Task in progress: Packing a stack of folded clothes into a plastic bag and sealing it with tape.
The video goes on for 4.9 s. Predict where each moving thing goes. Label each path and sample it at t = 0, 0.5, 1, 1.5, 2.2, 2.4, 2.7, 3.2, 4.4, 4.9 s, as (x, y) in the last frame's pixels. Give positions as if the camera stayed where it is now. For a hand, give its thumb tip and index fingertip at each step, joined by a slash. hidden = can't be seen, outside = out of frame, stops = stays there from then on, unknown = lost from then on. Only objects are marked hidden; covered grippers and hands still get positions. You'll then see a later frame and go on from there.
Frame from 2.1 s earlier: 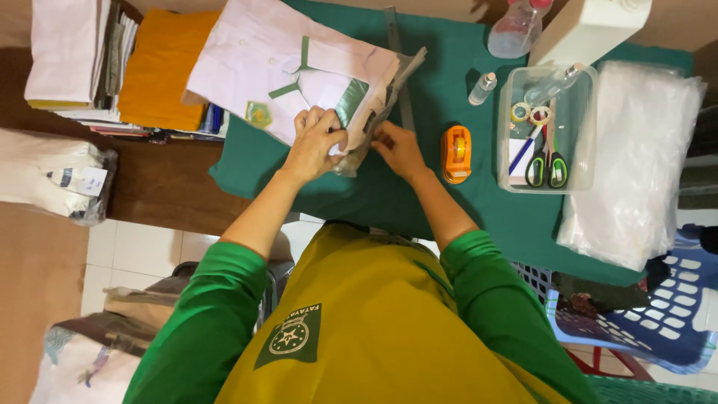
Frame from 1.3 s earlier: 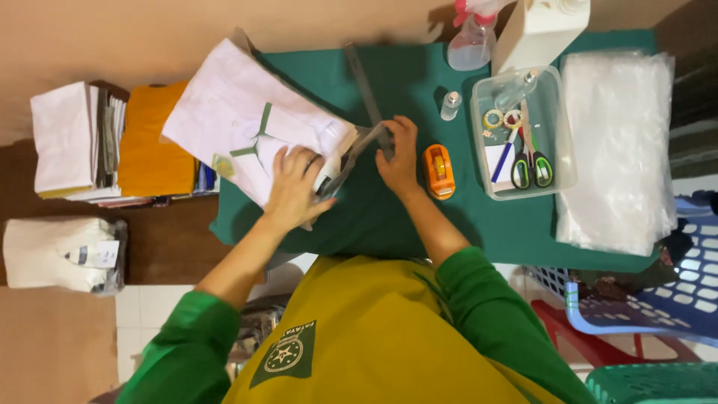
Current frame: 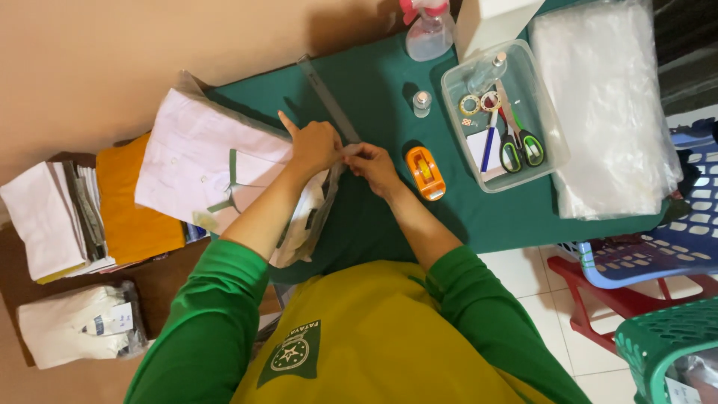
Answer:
left hand: (356, 148)/(334, 153) (341, 154)/(344, 157) (339, 157)/(344, 159) (335, 159)/(334, 163) (338, 158)/(336, 158) (337, 161)/(335, 160) (334, 156)/(336, 157) (339, 158)/(338, 161) (328, 159)/(331, 162) (330, 159)/(331, 162)
right hand: (347, 159)/(347, 154) (350, 159)/(348, 156) (346, 161)/(345, 155) (344, 167)/(343, 154) (344, 160)/(347, 159) (345, 164)/(346, 162) (346, 164)/(348, 165) (349, 164)/(349, 164) (391, 198)/(387, 184) (449, 181)/(446, 178)

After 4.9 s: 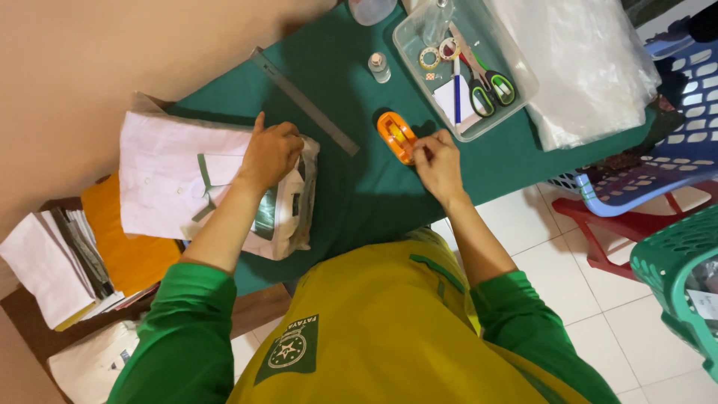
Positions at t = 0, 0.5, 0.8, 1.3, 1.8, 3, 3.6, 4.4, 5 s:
small piece of clear tape: hidden hidden (415, 162) (414, 169) (383, 186) (314, 147) (314, 150) hidden hidden
right hand: (419, 145)/(416, 144) (417, 147)/(419, 149) (422, 160)/(421, 163) (420, 164)/(418, 168) (391, 180)/(390, 181) (322, 153)/(316, 148) (321, 155)/(313, 153) (336, 185)/(319, 162) (323, 188)/(310, 148)

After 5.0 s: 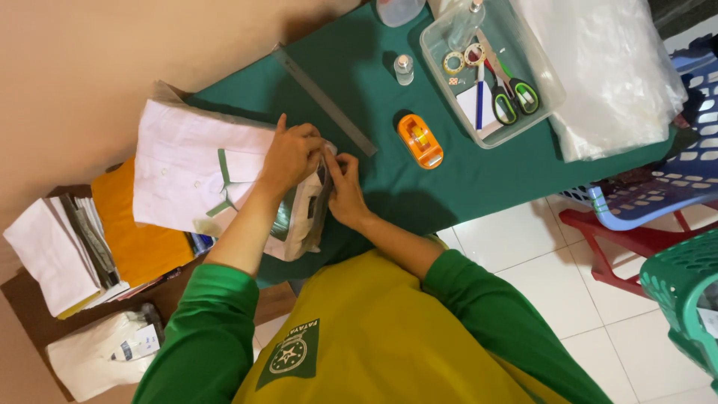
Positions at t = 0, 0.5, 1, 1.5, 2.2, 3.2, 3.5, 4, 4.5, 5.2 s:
stack of folded clothes in clear plastic bag: (229, 176) (222, 178) (207, 179) (208, 191) (236, 205) (206, 233) (201, 225) (190, 211) (202, 215) (209, 212)
left hand: (318, 151)/(324, 149) (313, 152)/(314, 153) (250, 187)/(218, 161) (213, 199)/(158, 212) (205, 104)/(177, 119) (255, 278)/(247, 221) (299, 259)/(303, 217) (304, 234)/(309, 213) (312, 244)/(311, 235) (310, 244)/(313, 232)
right hand: (336, 188)/(327, 147) (353, 188)/(341, 163) (290, 161)/(283, 136) (273, 187)/(294, 174) (305, 144)/(294, 127) (323, 255)/(314, 220) (325, 245)/(319, 224) (328, 216)/(318, 189) (249, 155)/(245, 120) (284, 169)/(289, 145)

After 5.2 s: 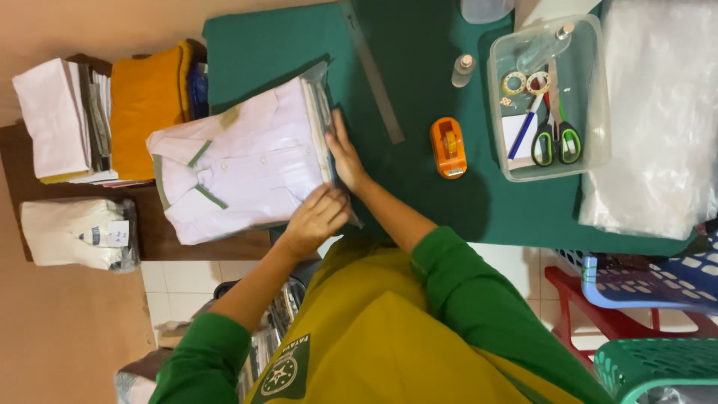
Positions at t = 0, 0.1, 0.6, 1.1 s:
left hand: (339, 224)/(346, 214) (334, 221)/(339, 206) (342, 200)/(340, 197) (348, 207)/(340, 205)
right hand: (329, 133)/(340, 108) (331, 169)/(332, 136) (358, 229)/(359, 191) (350, 207)/(349, 202)

